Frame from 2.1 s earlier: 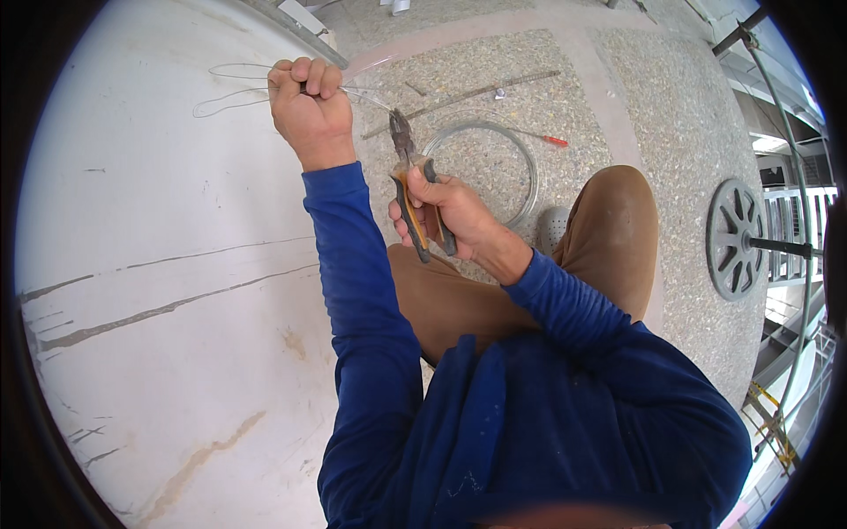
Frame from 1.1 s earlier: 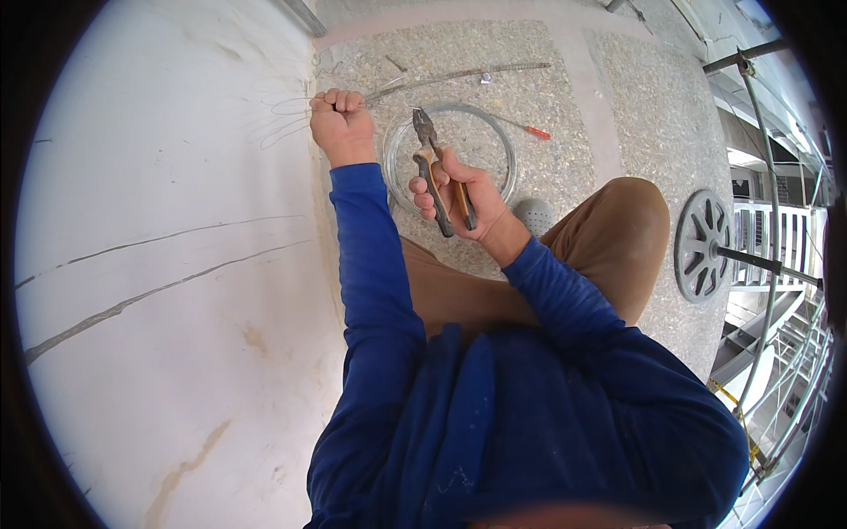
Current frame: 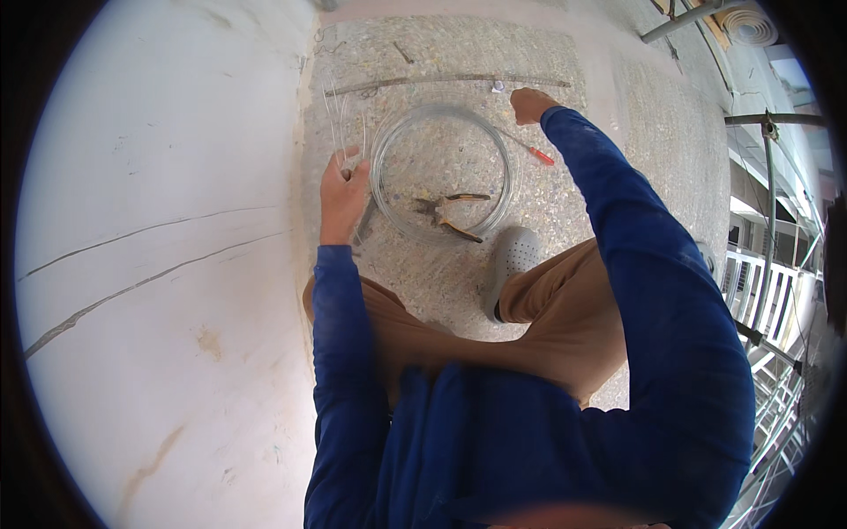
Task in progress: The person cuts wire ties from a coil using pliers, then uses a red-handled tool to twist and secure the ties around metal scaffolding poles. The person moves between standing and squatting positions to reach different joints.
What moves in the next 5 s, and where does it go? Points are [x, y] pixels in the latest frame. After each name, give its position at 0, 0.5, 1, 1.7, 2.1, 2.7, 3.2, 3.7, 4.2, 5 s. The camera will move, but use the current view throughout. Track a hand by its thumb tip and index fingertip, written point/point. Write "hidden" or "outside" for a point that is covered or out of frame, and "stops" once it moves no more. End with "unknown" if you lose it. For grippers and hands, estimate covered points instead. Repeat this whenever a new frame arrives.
bunch of bent wire ties: [347, 143] [284, 169] [221, 222] [288, 319] hidden hidden hidden hidden hidden hidden
red-handled screwdriver: [533, 151] [530, 114] [487, 75] hidden hidden hidden hidden hidden hidden hidden
steel rebar rod: [447, 78] [447, 78] [459, 76] [754, 196] hidden hidden hidden hidden hidden hidden
left hand: [363, 162]/[354, 150] [311, 187]/[305, 184] [246, 247]/[239, 237] [369, 440]/[301, 326] unknown
right hand: [520, 121]/[521, 111] [534, 126]/[528, 117] [475, 90]/[476, 84] [687, 319]/[682, 319] [806, 352]/[794, 359] unknown

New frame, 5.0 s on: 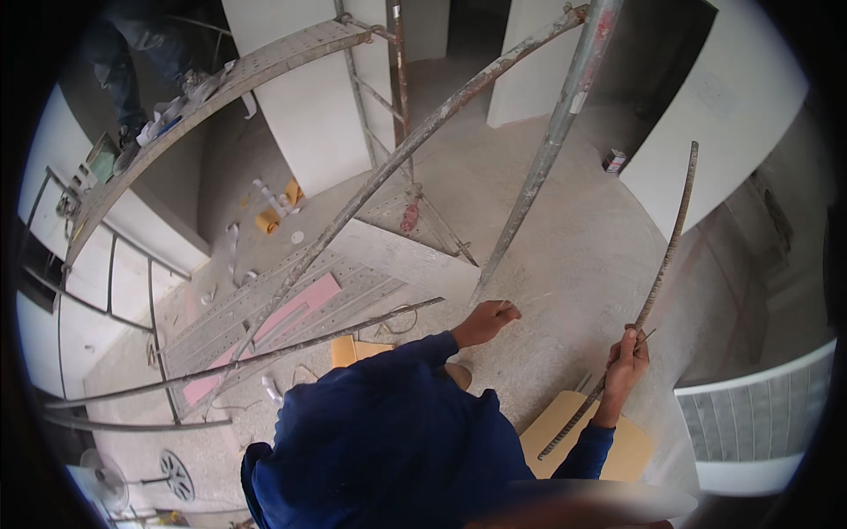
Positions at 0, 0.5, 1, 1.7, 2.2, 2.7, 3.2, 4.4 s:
bunch of bent wire ties: [521, 304] [570, 224] [558, 175] [500, 174] [504, 176] [489, 170] [500, 155] [485, 149]
red-handled screwdriver: [642, 340] [668, 170] [548, 87] [481, 124] [454, 145] [434, 116] [442, 113] [439, 112]
steel rebar rod: [644, 315] [660, 154] [549, 68] [454, 102] [429, 125] [420, 102] [432, 95] [422, 91]
left hand: [517, 311]/[517, 315] [571, 231]/[568, 236] [566, 177]/[561, 187] [497, 159]/[481, 165] [498, 172]/[500, 171] [486, 153]/[463, 163] [484, 143]/[479, 139] [467, 137]/[472, 137]
right hand: [634, 328]/[626, 327] [657, 158]/[648, 164] [545, 62]/[540, 69] [462, 115]/[463, 121] [436, 139]/[440, 141] [409, 102]/[412, 109] [418, 97]/[418, 108] [417, 98]/[418, 110]

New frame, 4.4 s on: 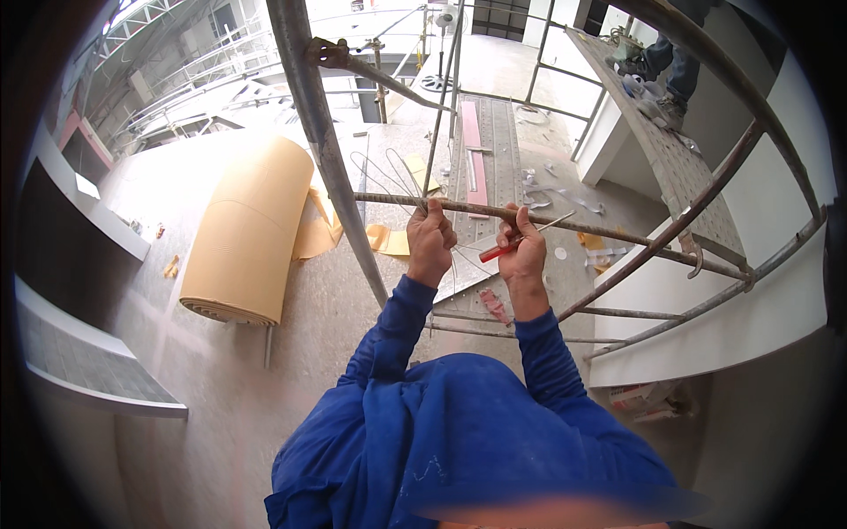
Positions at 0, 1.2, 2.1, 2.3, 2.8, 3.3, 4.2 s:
bunch of bent wire ties: [401, 185] [401, 189] [636, 162] [636, 194] [649, 217] [652, 225] [649, 227]
red-handled screwdriver: [511, 245] [523, 246] [518, 247] [521, 249] [545, 241] [544, 247] [652, 310]
steel rebar rod: [536, 220] [567, 225] [582, 231] [593, 231] [615, 234] stops
left hand: [433, 197]/[436, 213] [424, 199]/[426, 214] [623, 159]/[615, 168] [621, 193]/[615, 204] [633, 221]/[633, 233] [636, 231]/[631, 242] [635, 232]/[630, 241]
right hand: [526, 207]/[511, 207] [543, 207]/[530, 219] [536, 210]/[528, 215] [538, 213]/[528, 220] [543, 216]/[532, 227] [539, 221]/[527, 230] [656, 279]/[651, 280]

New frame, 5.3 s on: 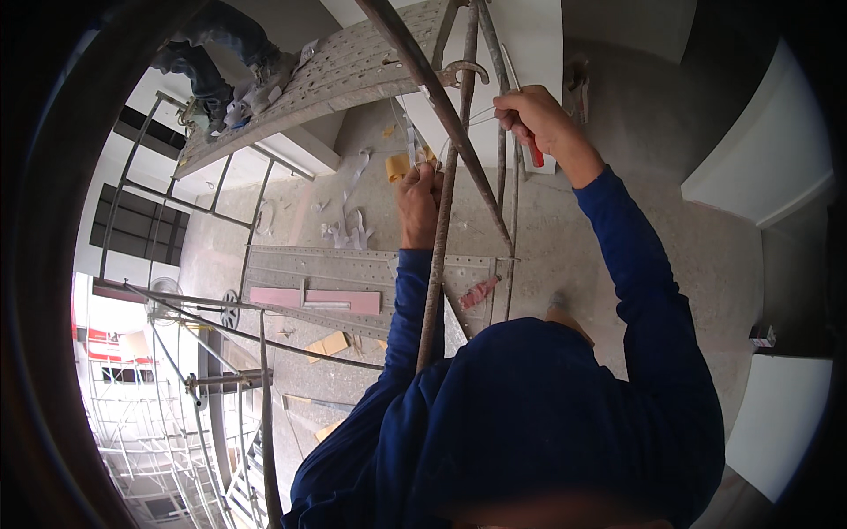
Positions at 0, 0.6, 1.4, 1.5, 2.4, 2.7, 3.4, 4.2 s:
red-handled screwdriver: [528, 132] [506, 193] [499, 203] [498, 204] [496, 208] [496, 209] [492, 204] [503, 202]
single bent wire tie: [479, 116] [474, 188] [467, 194] [466, 195] [467, 188] [468, 185] [467, 177] [465, 173]
left hand: [425, 162]/[436, 174] [443, 172]/[451, 174] [437, 170]/[446, 178] [434, 172]/[442, 175] [442, 173]/[443, 185] [439, 169]/[444, 180] [439, 160]/[449, 163] [447, 169]/[453, 165]
right hand: [497, 101]/[501, 114] [476, 166]/[480, 180] [480, 165]/[466, 185] [479, 165]/[467, 186] [483, 165]/[486, 188] [485, 162]/[489, 186] [482, 159]/[487, 185] [482, 159]/[497, 181]

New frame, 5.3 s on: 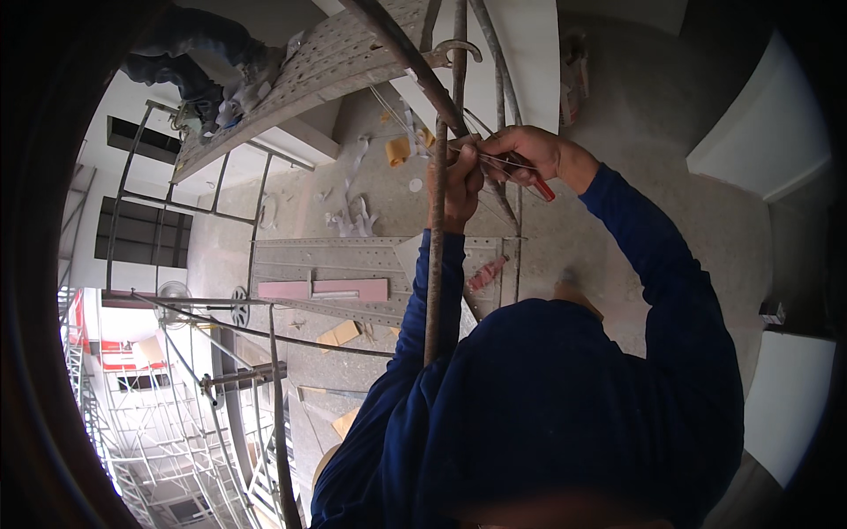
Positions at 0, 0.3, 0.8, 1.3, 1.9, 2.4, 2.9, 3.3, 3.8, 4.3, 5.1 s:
bunch of bent wire ties: [413, 128] [415, 130] [413, 130] [418, 127] [417, 122] [423, 127] [416, 124] [411, 127] [410, 129] [419, 130] [432, 145]
red-handled screwdriver: [527, 172] [505, 120] [532, 102] [525, 97] [522, 100] [507, 118] [494, 141] [493, 149] [501, 198] [489, 210] [483, 209]
left hand: [468, 145]/[477, 138] [470, 147]/[476, 146] [466, 148]/[475, 149] [479, 145]/[475, 158] [472, 144]/[471, 153] [457, 146]/[473, 148] [448, 147]/[481, 143] [486, 161]/[481, 143] [483, 145]/[482, 150] [477, 145]/[480, 136] [467, 144]/[485, 135]
right hand: [481, 141]/[491, 168] [501, 124]/[511, 147] [505, 124]/[522, 120] [506, 129]/[525, 122] [499, 140]/[515, 130] [493, 157]/[509, 145] [493, 162]/[508, 159] [480, 156]/[488, 170] [497, 180]/[487, 178] [488, 210]/[478, 207] [480, 217]/[485, 203]

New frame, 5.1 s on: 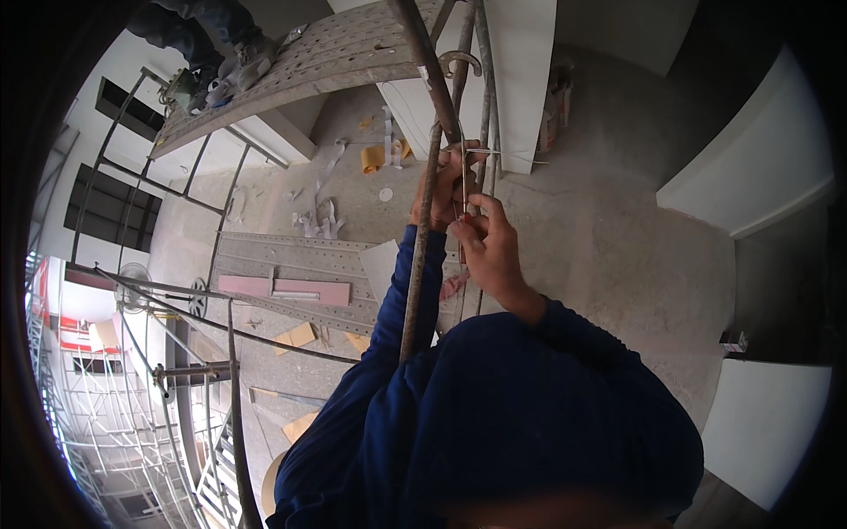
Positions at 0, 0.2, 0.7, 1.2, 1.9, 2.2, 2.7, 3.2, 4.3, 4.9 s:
bunch of bent wire ties: [421, 148] [444, 156] [447, 164] [444, 165] [466, 227] [476, 208] [476, 201] [396, 122] [408, 123] [409, 120]
red-handled screwdriver: [463, 214] [454, 219] [451, 235] [440, 226] [464, 182] [485, 83] [485, 148] [470, 188] [469, 75] [476, 156]
single bent wire tie: [470, 149] [470, 149] [467, 156] [465, 156] [466, 149] [467, 145] [471, 143] [460, 145] stops
left hand: [454, 151]/[472, 145] [446, 153]/[472, 140] [444, 154]/[470, 149] [445, 153]/[472, 156] [455, 167]/[471, 151] [462, 163]/[475, 139] [470, 161]/[480, 137] [412, 143]/[439, 148] [436, 143]/[445, 153] [433, 142]/[438, 162]
right hand: [459, 222]/[466, 209] [439, 231]/[452, 228] [432, 269]/[433, 223] [436, 271]/[438, 241] [447, 201]/[455, 168] [489, 44]/[486, 68] [476, 129]/[473, 141] [469, 201]/[470, 186] [452, 78]/[466, 76] [477, 136]/[475, 156]

